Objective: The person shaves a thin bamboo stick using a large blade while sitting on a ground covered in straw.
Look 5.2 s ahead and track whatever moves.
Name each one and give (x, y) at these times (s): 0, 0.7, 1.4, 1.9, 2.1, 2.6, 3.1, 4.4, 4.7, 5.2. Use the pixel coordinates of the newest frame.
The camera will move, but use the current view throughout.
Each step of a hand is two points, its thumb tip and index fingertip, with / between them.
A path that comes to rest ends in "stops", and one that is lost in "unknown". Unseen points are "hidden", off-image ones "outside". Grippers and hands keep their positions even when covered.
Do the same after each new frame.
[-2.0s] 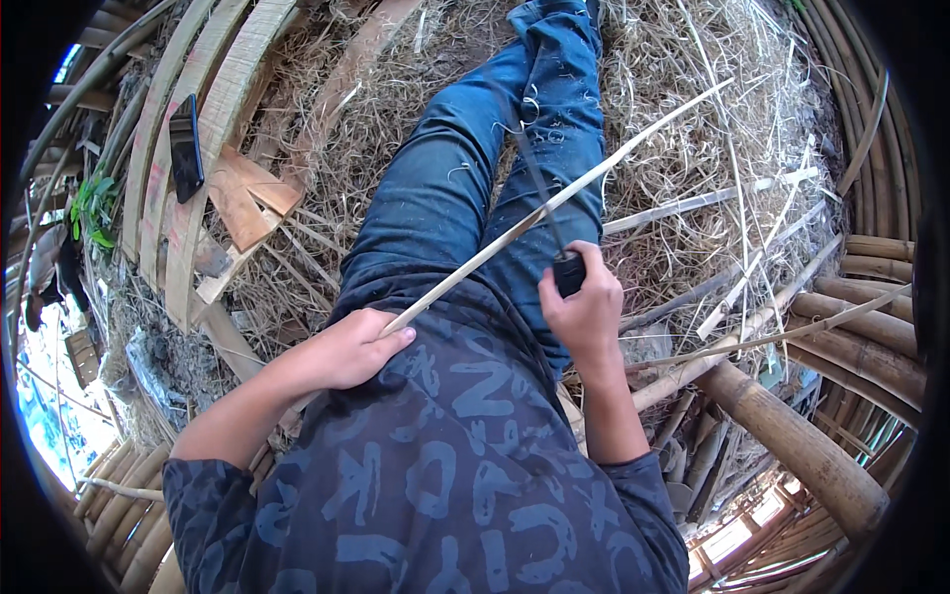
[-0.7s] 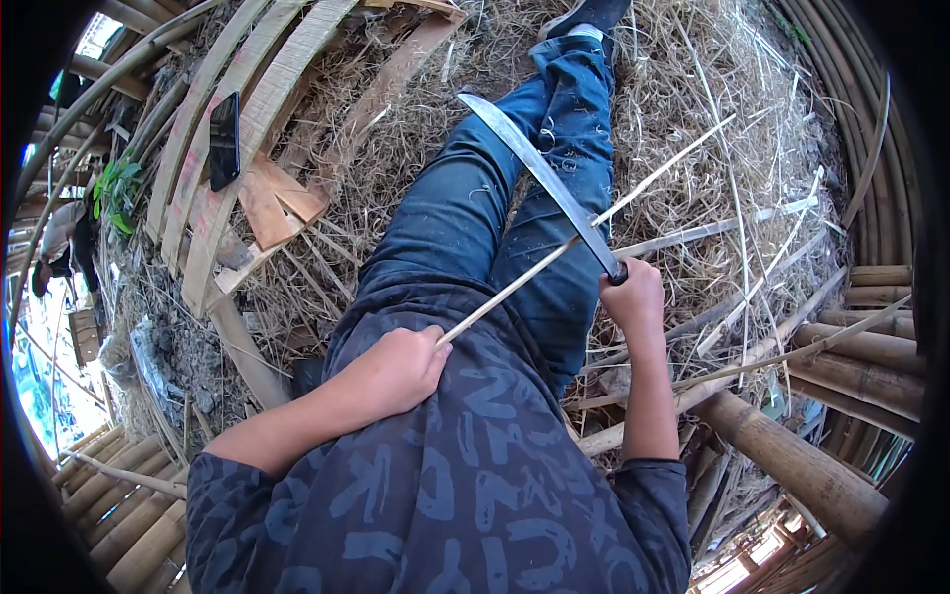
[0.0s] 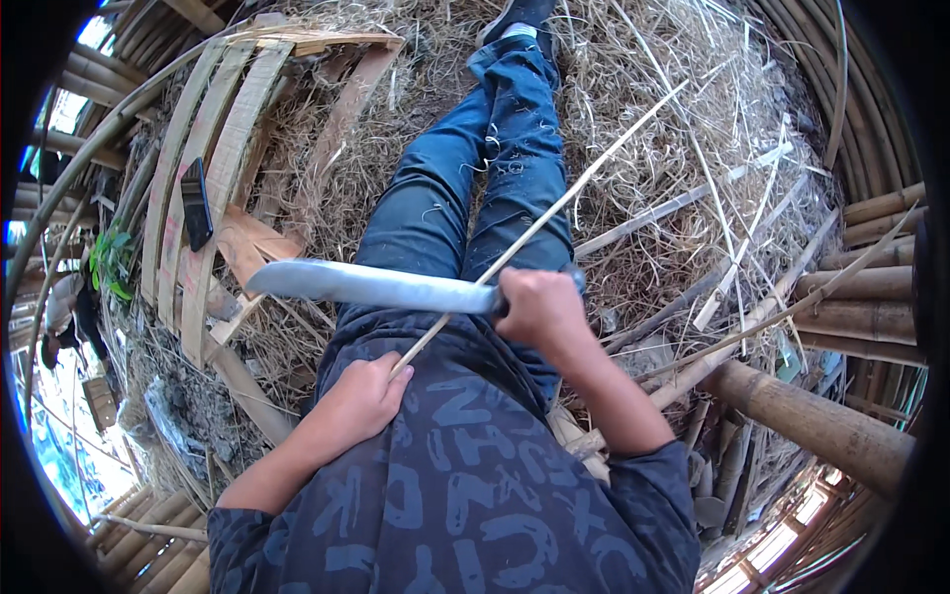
thin pale bamboo stick: (537, 227) (545, 213) (535, 231) (525, 219) (537, 222) (529, 216) (527, 218) (494, 192) (498, 214) (488, 248)
machete with black handle: (413, 293) (505, 174) (579, 160) (438, 247) (588, 155) (590, 149) (511, 203) (600, 202) (627, 207) (403, 208)
left hand: (409, 369)/(394, 380) (417, 366)/(405, 373) (422, 361)/(414, 369) (403, 364)/(397, 372) (414, 356)/(409, 364) (399, 353)/(393, 365) (394, 358)/(390, 367) (376, 328)/(362, 341) (431, 314)/(414, 324) (442, 336)/(425, 331)
right hand: (504, 307)/(513, 292) (553, 254)/(564, 246) (610, 240)/(622, 243) (526, 287)/(536, 278) (622, 221)/(637, 223) (616, 225)/(623, 225) (586, 227)/(595, 225) (572, 257)/(576, 264) (575, 268)/(581, 267) (459, 314)/(476, 306)

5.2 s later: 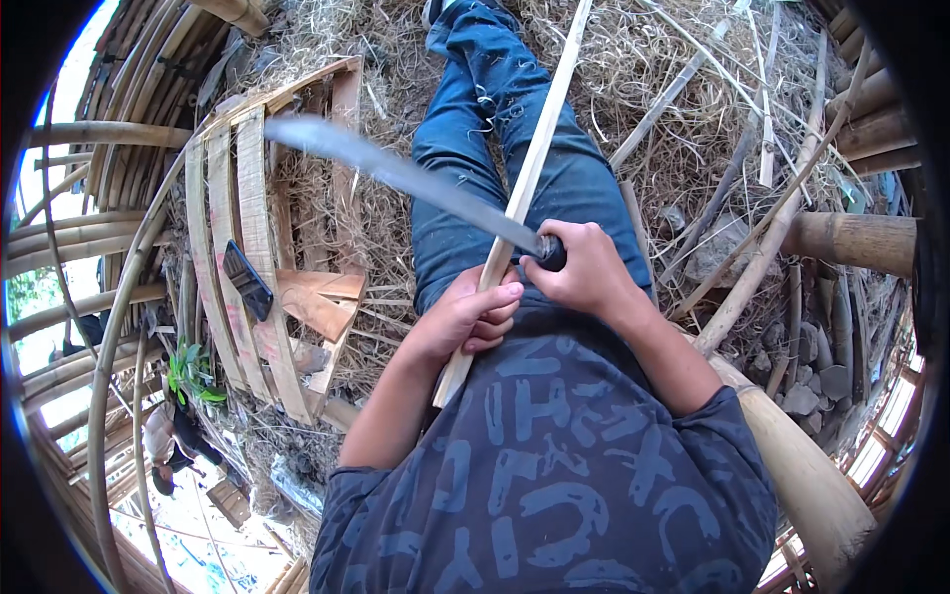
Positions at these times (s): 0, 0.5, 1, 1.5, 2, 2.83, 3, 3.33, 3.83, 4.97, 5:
machete with black handle: (433, 190) (442, 218) (537, 106) (437, 228) (568, 101) (563, 97) (458, 182) (449, 198) stops
left hand: (521, 285)/(504, 289) (538, 310)/(509, 298) (537, 315)/(506, 304) (540, 306)/(507, 298) (542, 302)/(510, 295) (515, 270)/(515, 295) (513, 271)/(512, 296) (510, 267)/(507, 291) (509, 265)/(505, 291) (518, 272)/(518, 287) (520, 272)/(517, 285)
right hand: (529, 261)/(542, 248) (547, 248)/(561, 237) (596, 175)/(611, 170) (538, 262)/(551, 251) (604, 164)/(616, 163) (600, 164)/(611, 165) (550, 233)/(567, 226) (548, 228)/(565, 222) (553, 217)/(567, 210) (542, 234)/(561, 222) (542, 234)/(560, 223)

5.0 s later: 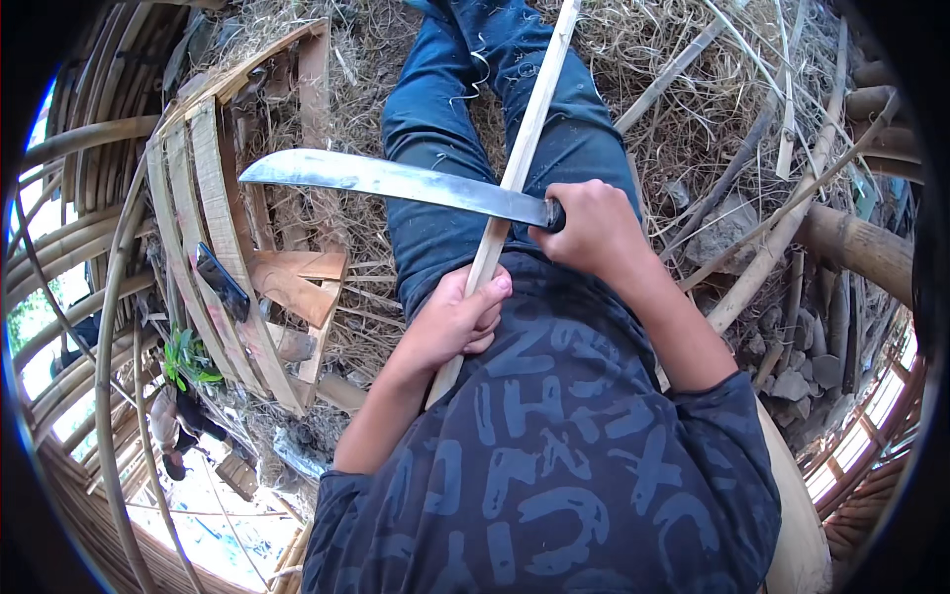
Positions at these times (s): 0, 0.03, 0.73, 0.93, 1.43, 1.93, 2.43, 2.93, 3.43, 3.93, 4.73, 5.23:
thin pale bamboo stick: (517, 171) (516, 171) (509, 181) (518, 180) (518, 165) (510, 180) (518, 193) (515, 203) (519, 187) (510, 208) (511, 212) (513, 219)
machete with black handle: (425, 186) (424, 184) (445, 143) (568, 46) (524, 72) (410, 224) (403, 254) (405, 250) (434, 175) (416, 242) (422, 232) (598, 89)
left hand: (506, 278)/(506, 292) (508, 278)/(505, 291) (524, 305)/(499, 283) (523, 320)/(497, 297) (511, 307)/(500, 296) (487, 337)/(489, 319) (503, 337)/(499, 317) (507, 334)/(500, 317) (514, 335)/(504, 312) (519, 334)/(503, 309) (520, 333)/(506, 304) (513, 348)/(500, 326)
right hand: (534, 226)/(556, 210) (535, 225)/(555, 211) (557, 176)/(570, 167) (605, 119)/(617, 121) (591, 159)/(607, 150) (513, 284)/(538, 249) (487, 293)/(543, 263) (485, 293)/(546, 267) (516, 229)/(570, 225) (495, 281)/(555, 257) (503, 274)/(564, 250) (630, 146)/(656, 179)

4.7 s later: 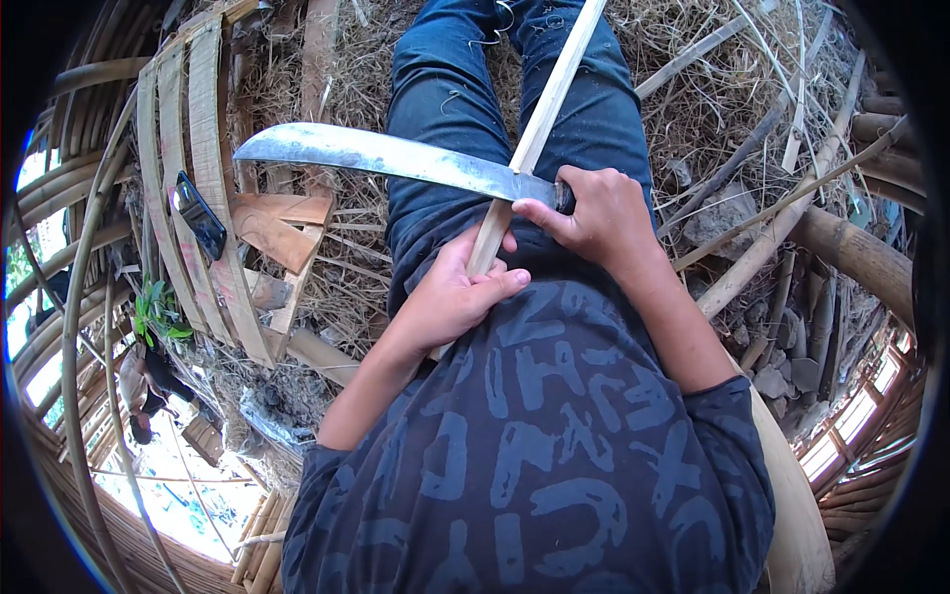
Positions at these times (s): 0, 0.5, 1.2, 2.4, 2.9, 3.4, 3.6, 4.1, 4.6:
thin pale bamboo stick: (530, 147) (531, 154) (526, 158) (530, 131) (544, 101) (541, 105) (531, 92) (532, 72) (562, 47)
machete with black handle: (427, 163) (622, 51) (451, 98) (465, 66) (508, 18) (473, 50) (457, 54) outside (428, 114)
left hand: (528, 276)/(513, 246) (520, 292)/(506, 269) (524, 282)/(506, 258) (518, 283)/(502, 257) (521, 277)/(503, 252) (505, 259)/(495, 238) (501, 254)/(486, 231) (484, 259)/(466, 237) (473, 241)/(462, 237)
right hand: (513, 213)/(575, 200) (650, 107)/(667, 148) (523, 153)/(575, 161) (536, 120)/(584, 130) (566, 87)/(598, 120) (541, 97)/(591, 117) (535, 91)/(588, 92) (661, 92)/(691, 135) (515, 175)/(576, 183)

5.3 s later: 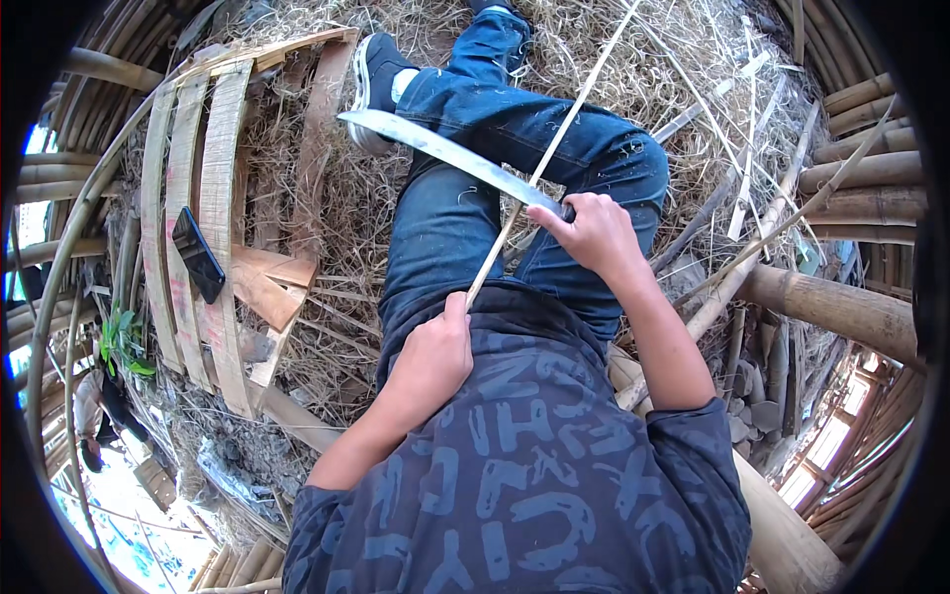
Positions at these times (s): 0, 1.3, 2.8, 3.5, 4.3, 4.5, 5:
thin pale bamboo stick: (543, 165) (550, 137) (555, 149) (550, 156) (530, 164) (518, 171) (472, 167)
machete with black handle: (468, 162) (572, 81) (475, 126) (405, 205) (448, 116) (479, 71) (398, 175)
left hand: (464, 320)/(463, 309) (451, 317)/(446, 310) (485, 336)/(460, 334) (485, 341)/(458, 339) (465, 366)/(443, 358) (452, 401)/(423, 386) (448, 398)/(409, 382)
right hand: (530, 212)/(571, 218) (599, 132)/(621, 165) (536, 180)/(566, 186) (475, 247)/(526, 237) (515, 162)/(550, 176) (534, 129)/(554, 156) (478, 226)/(512, 226)

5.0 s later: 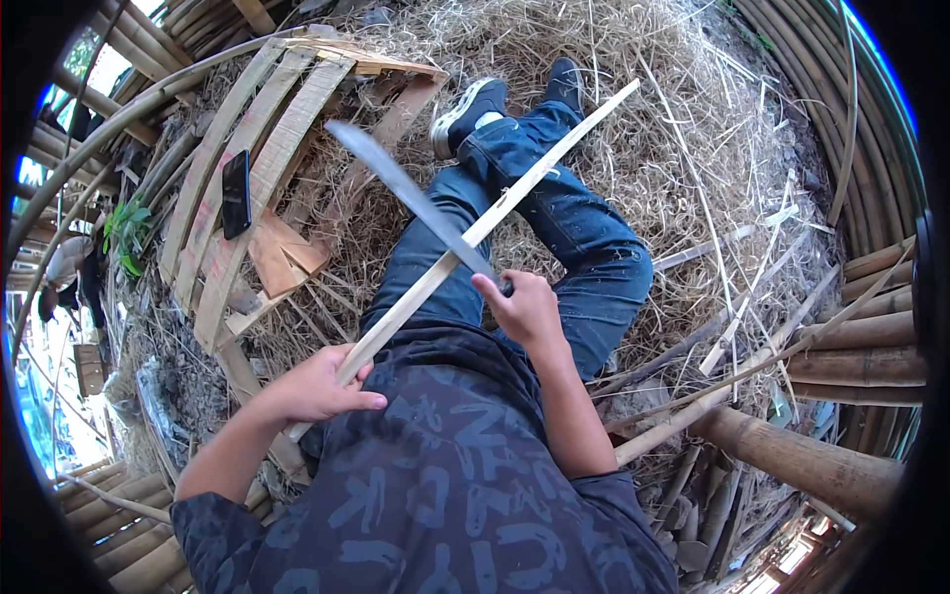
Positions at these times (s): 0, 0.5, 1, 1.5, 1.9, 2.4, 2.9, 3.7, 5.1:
thin pale bamboo stick: (484, 226) (492, 226) (489, 240) (506, 244) (547, 272) (537, 253) (565, 207) (480, 138) (521, 183)
machete with black handle: (426, 211) (509, 172) (488, 190) (469, 209) (636, 188) (645, 193) (667, 215) (655, 194) (540, 197)
left hand: (387, 404)/(360, 378) (387, 415)/(364, 387) (390, 418)/(369, 390) (394, 422)/(374, 394) (402, 429)/(387, 404) (395, 429)/(379, 402) (429, 376)/(413, 364) (398, 329)/(385, 307) (450, 331)/(441, 318)
right hand: (472, 278)/(502, 293) (530, 239)/(555, 268) (515, 260)/(548, 283) (514, 286)/(549, 297) (633, 252)/(632, 287) (638, 242)/(627, 281) (612, 298)/(612, 318) (572, 291)/(576, 309) (513, 270)/(522, 282)

